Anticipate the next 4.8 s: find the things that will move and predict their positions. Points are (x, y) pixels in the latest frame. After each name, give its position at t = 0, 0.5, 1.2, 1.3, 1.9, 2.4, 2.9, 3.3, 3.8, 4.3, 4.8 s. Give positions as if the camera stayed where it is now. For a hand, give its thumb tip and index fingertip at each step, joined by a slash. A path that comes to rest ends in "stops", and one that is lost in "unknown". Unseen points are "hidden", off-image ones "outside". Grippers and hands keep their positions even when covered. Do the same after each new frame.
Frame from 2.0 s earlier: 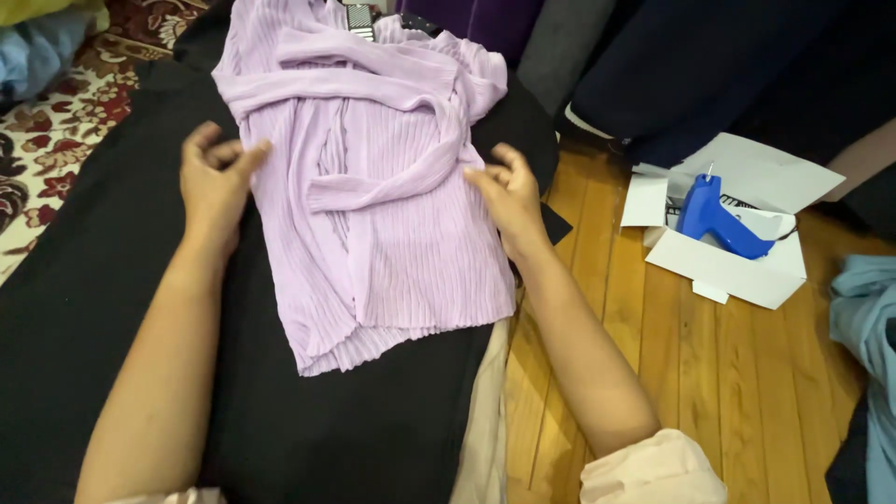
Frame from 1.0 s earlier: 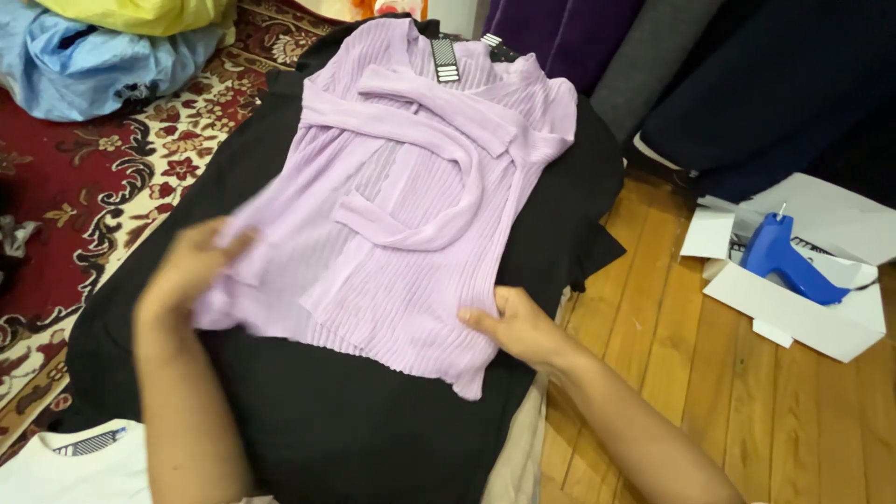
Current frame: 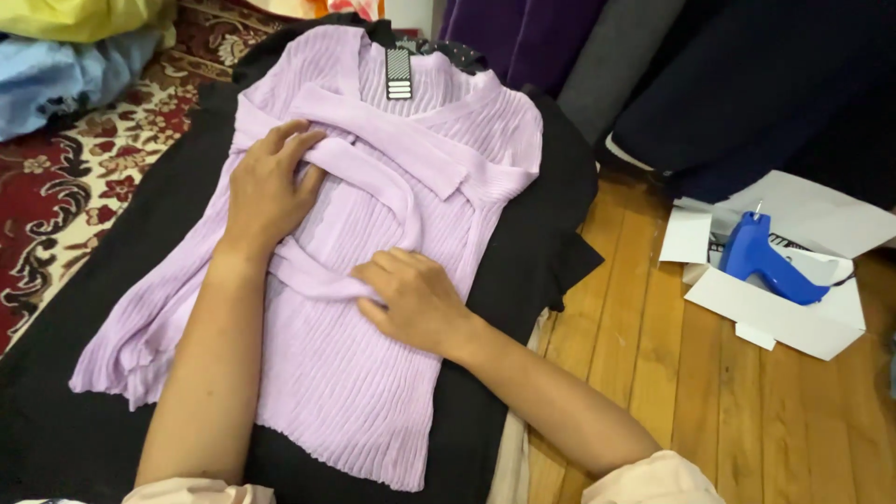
lilac ribbed cardigan: (343, 252) (359, 241) (356, 247) (356, 245) (349, 238) (347, 244) (359, 251) (359, 250) (354, 260) (351, 249) (341, 254)
left hand: (320, 167)/(321, 136) (422, 239)/(427, 213) (350, 151)/(355, 121) (384, 172)/(377, 129) (360, 116)/(343, 89) (242, 122)/(239, 85) (242, 166)/(238, 170) (203, 152)/(185, 151) (148, 245)/(138, 269) (157, 252)/(167, 252) (146, 270)/(149, 265)
right hand: (361, 299)/(354, 277) (436, 221)/(442, 204) (464, 184)/(474, 150) (440, 205)/(451, 166) (503, 132)/(536, 119) (530, 134)/(552, 114) (475, 317)/(434, 308) (458, 338)/(451, 332) (432, 436)/(399, 439) (197, 324)/(178, 300) (221, 384)/(213, 382)

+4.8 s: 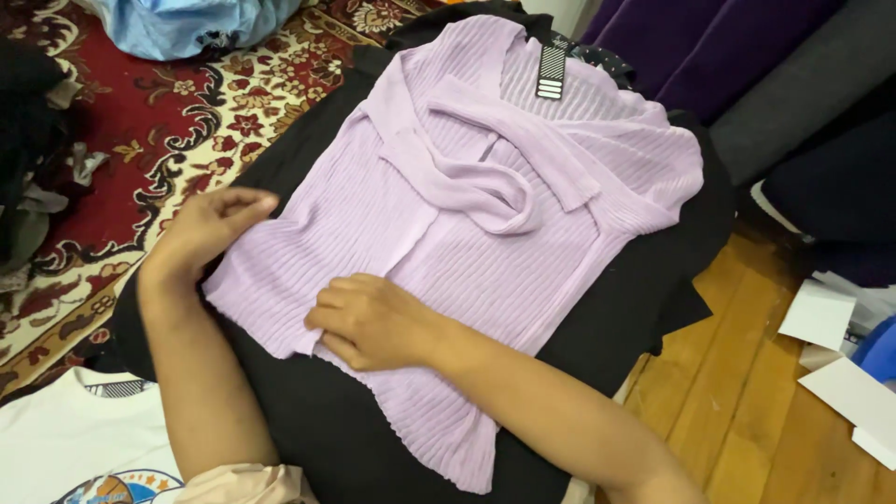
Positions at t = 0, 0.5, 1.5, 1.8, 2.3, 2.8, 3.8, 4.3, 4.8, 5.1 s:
lilac ribbed cardigan: (455, 238) (455, 238) (466, 252) (526, 250) stops
left hand: (273, 207)/(274, 202) (219, 235)/(208, 233) (518, 329)/(502, 272) (636, 447)/(674, 383) outside outside outside outside outside outside
right hand: (322, 330)/(316, 327) (316, 384)/(316, 364) outside/(537, 495) outside outside outside outside outside outside outside

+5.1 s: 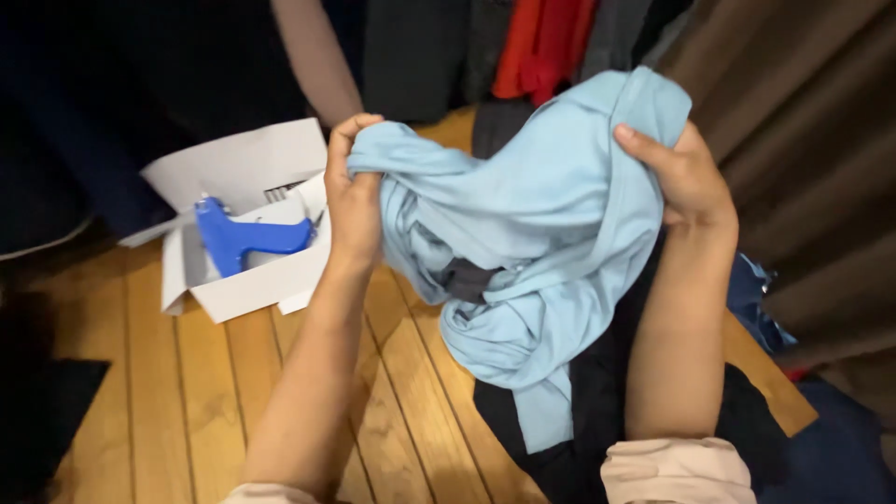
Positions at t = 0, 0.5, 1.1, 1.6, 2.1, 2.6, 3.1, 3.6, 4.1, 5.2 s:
light blue top: (532, 231) (331, 382) (248, 476) (240, 452) (258, 411) (234, 409) (273, 405) (257, 415) (260, 401) (321, 458)
left hand: (383, 149)/(374, 122) (64, 404)/(94, 344) (131, 478)/(110, 470) (50, 438)/(55, 409) outside outside outside/(190, 501) (62, 437)/(81, 428) outside (150, 433)/(112, 391)
right hand: (619, 131)/(619, 100) (389, 284)/(396, 228) (314, 380)/(326, 342) (364, 311)/(359, 319) (469, 232)/(472, 223) (421, 239)/(420, 214) (321, 502)/(315, 486) (300, 371)/(304, 338) (370, 358)/(369, 334) (354, 360)/(365, 313)

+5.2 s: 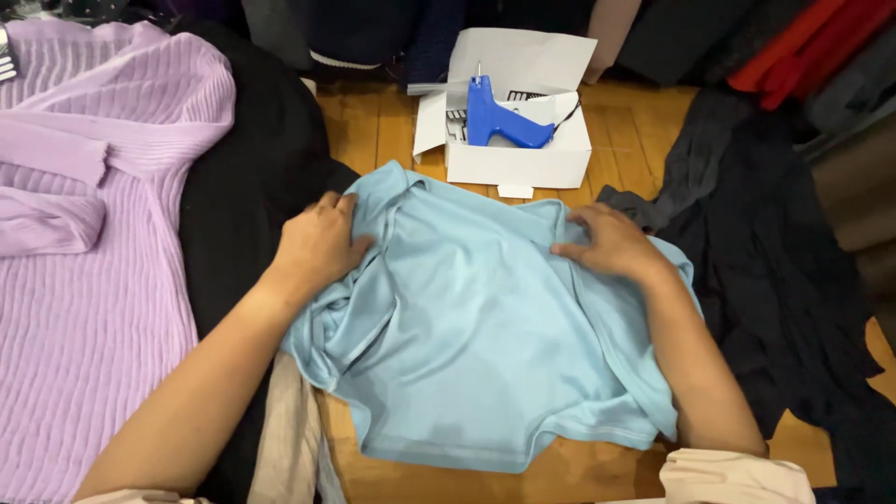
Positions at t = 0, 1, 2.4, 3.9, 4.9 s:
light blue top: (483, 322) (478, 341) (492, 319) (494, 334) (492, 334)
left hand: (369, 244)/(352, 201) (413, 233)/(411, 228) (414, 214)/(435, 210) (487, 249)/(490, 238) (479, 239)/(490, 228)
right hand: (553, 253)/(566, 221) (571, 238)/(573, 228) (613, 174)/(612, 177) (495, 245)/(496, 247) (488, 247)/(484, 238)

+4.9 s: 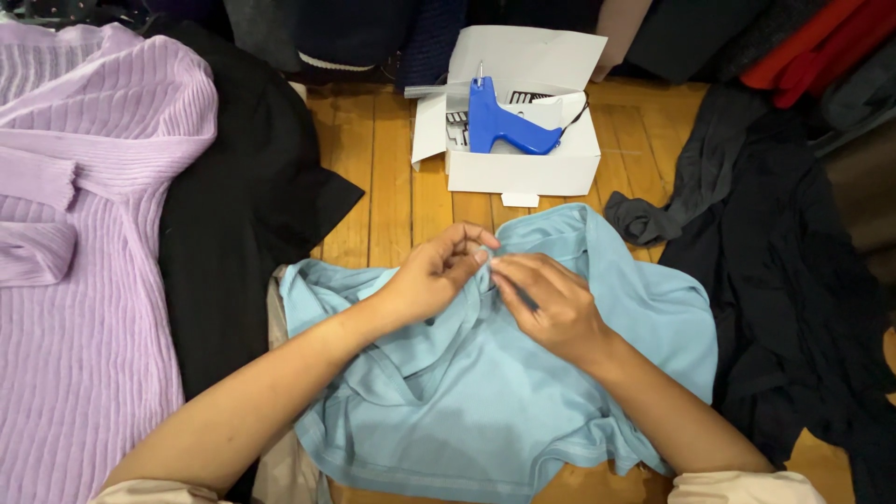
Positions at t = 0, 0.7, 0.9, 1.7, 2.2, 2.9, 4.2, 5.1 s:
light blue top: (497, 364) (497, 364) (497, 362) (492, 342) (490, 340) (480, 331) (492, 348) (492, 348)
blue tagging gun: (501, 123) (501, 123) (501, 123) (501, 123) (501, 123) (491, 112) (601, 197) (605, 199)
left hand: (481, 257)/(493, 245) (487, 264)/(500, 250) (485, 254)/(493, 244) (396, 205)/(399, 205) (397, 216)/(401, 209) (405, 212)/(409, 203) (458, 121)/(453, 117) (458, 126)/(446, 119)
right hand: (492, 273)/(488, 264) (494, 276)/(491, 271) (520, 256)/(519, 255) (577, 212)/(573, 201) (572, 196)/(575, 177) (512, 138)/(517, 87) (552, 201)/(547, 197) (561, 196)/(553, 194)

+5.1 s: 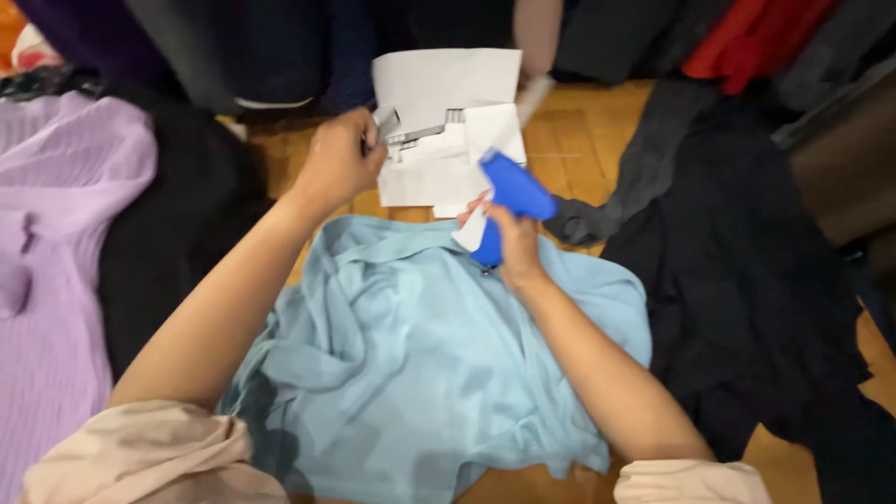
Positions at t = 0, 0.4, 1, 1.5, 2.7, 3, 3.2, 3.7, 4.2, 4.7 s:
light blue top: (441, 357) (441, 357) (441, 357) (441, 357) (448, 360) (424, 351) stops
blue tagging gun: (504, 203) (443, 250) (440, 249) (454, 261) (450, 240) (441, 244) (443, 244) (445, 242) (468, 245) (470, 249)
black-and-white striped hang tag: (384, 125) (375, 230) (373, 240) (410, 257) (422, 236) (411, 251) (415, 250) (415, 248) (436, 252) (438, 256)
left hand: (382, 148)/(367, 142) (371, 230)/(355, 192) (366, 233)/(365, 201) (387, 255)/(390, 223) (406, 234)/(400, 230) (385, 205)/(394, 219) (384, 204)/(391, 219) (387, 206)/(394, 216) (400, 208)/(407, 211) (416, 218)/(420, 220)
right hand: (479, 204)/(474, 203) (434, 241)/(417, 256) (433, 247)/(418, 260) (446, 260)/(436, 254) (430, 240)/(424, 237) (419, 250)/(416, 251) (423, 251)/(418, 250) (427, 256)/(416, 253) (466, 251)/(449, 251) (467, 254)/(452, 265)

